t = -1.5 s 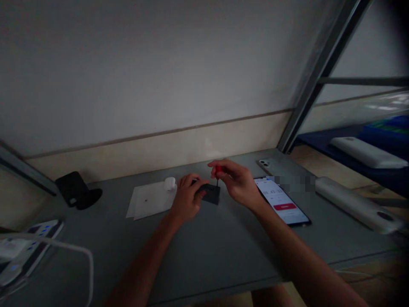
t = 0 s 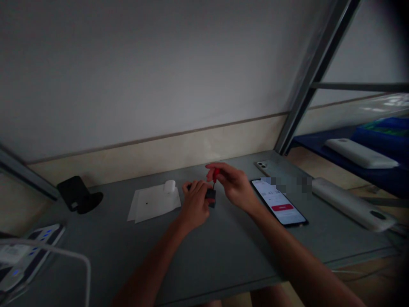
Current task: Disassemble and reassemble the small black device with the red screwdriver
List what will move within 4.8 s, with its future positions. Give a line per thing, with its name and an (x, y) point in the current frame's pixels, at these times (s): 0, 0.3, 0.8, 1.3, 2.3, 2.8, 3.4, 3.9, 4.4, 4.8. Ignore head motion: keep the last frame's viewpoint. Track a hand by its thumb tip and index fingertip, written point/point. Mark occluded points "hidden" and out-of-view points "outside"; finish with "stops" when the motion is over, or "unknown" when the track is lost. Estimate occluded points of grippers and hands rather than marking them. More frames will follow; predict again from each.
red screwdriver: (215, 177) (214, 176) (214, 178) (217, 176) (221, 170) (219, 171) (217, 172) (222, 171) (218, 170) (215, 176)
left hand: (207, 199)/(213, 192) (206, 198)/(213, 191) (207, 198)/(213, 192) (211, 198)/(214, 190) (194, 178)/(199, 176) (197, 179)/(202, 178) (202, 188)/(203, 184) (208, 192)/(211, 185) (204, 194)/(212, 186) (207, 195)/(214, 187)
right hand: (216, 174)/(207, 170) (213, 177)/(206, 171) (215, 177)/(206, 172) (219, 172)/(213, 172) (219, 170)/(213, 169) (202, 191)/(200, 183) (214, 175)/(209, 170) (222, 166)/(222, 166) (217, 171)/(218, 170) (215, 175)/(208, 173)

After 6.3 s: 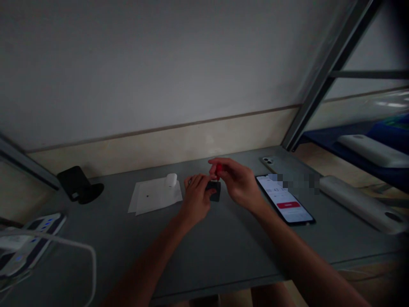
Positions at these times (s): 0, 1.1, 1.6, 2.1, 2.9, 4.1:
small black device: (209, 190) (225, 200) stops
red screwdriver: (219, 171) (219, 171) (219, 171) (223, 172) (216, 177) (205, 174)
left hand: (212, 189)/(216, 180) (221, 199)/(220, 190) stops
right hand: (219, 171)/(210, 168) (219, 172)/(213, 168) (219, 172)/(213, 167) (226, 167)/(219, 168) (218, 175)/(210, 173) (207, 172)/(199, 174)

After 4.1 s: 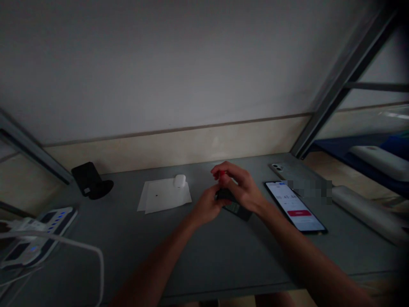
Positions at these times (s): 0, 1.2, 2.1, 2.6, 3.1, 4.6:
left hand: (232, 201)/(232, 191) (225, 198)/(227, 192) (220, 197)/(227, 194) stops

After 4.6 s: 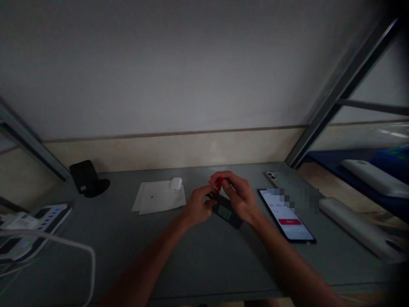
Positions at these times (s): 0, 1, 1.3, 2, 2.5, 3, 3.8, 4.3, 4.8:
small black device: (226, 211) (227, 211) (227, 211) (226, 210) (216, 200) stops
red screwdriver: (219, 184) (236, 180) (237, 179) (237, 178) (237, 181) (235, 180) (234, 181) (230, 179) (233, 181)
left hand: (213, 203)/(219, 200) (202, 196)/(204, 195) (152, 197)/(154, 197) (222, 212)/(224, 195) (209, 198)/(211, 189) stops
right hand: (222, 182)/(212, 180) (244, 173)/(238, 171) (245, 171)/(238, 169) (248, 171)/(242, 168) (240, 172)/(234, 172) (235, 175)/(229, 175) (236, 175)/(230, 174) (227, 179)/(223, 177) (232, 176)/(223, 176)

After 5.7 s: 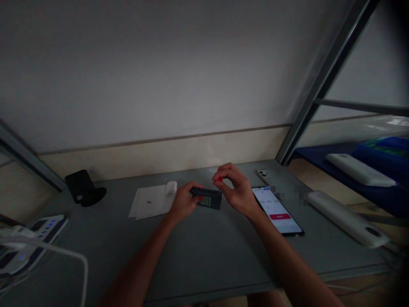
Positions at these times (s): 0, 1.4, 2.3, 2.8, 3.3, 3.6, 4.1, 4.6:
red screwdriver: (220, 181) (219, 180) (219, 184) hidden hidden hidden hidden (226, 174)
left hand: (201, 198)/(203, 190) (202, 198)/(204, 190) (203, 196)/(202, 188) (204, 196)/(204, 187) (202, 195)/(204, 186) (199, 189)/(202, 186) (206, 209)/(210, 196) (204, 192)/(205, 191)
right hand: (218, 180)/(215, 182) (217, 181)/(212, 177) (219, 191)/(212, 186) (155, 205)/(141, 206) (181, 185)/(177, 182) (212, 193)/(211, 179) (224, 175)/(220, 169) (230, 169)/(229, 167)

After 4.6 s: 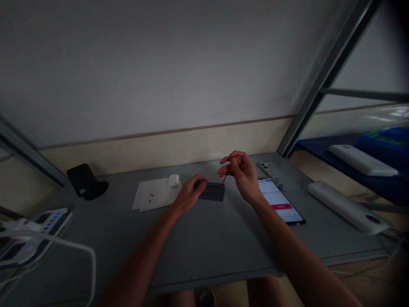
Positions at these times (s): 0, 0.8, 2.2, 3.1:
right hand: (233, 160)/(232, 159) (225, 165)/(223, 163) (224, 167)/(221, 162) (233, 162)/(228, 156)

